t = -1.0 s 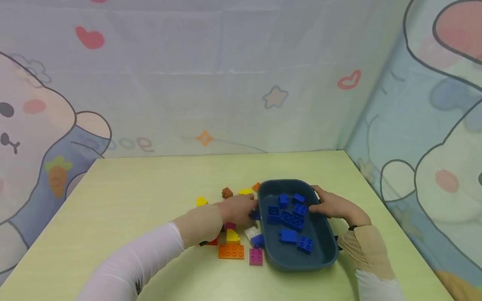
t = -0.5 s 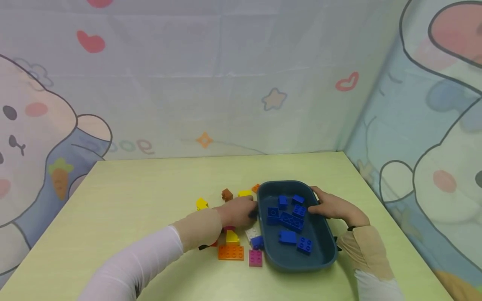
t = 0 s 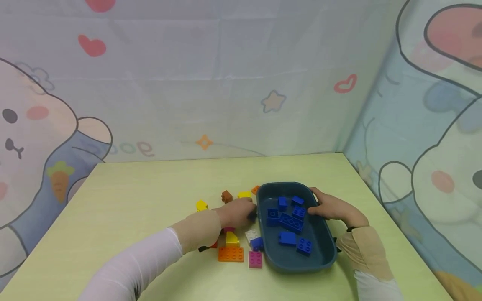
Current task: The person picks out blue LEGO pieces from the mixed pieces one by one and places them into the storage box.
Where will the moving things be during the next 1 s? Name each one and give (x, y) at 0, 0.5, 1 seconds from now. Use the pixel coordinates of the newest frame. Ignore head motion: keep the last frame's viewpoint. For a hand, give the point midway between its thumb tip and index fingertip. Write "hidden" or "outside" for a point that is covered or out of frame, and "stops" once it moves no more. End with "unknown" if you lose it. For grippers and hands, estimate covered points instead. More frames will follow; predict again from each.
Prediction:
small blue square LEGO brick: (252, 215) (245, 209) (241, 185)
left hand: (259, 213) (252, 208) (249, 186)

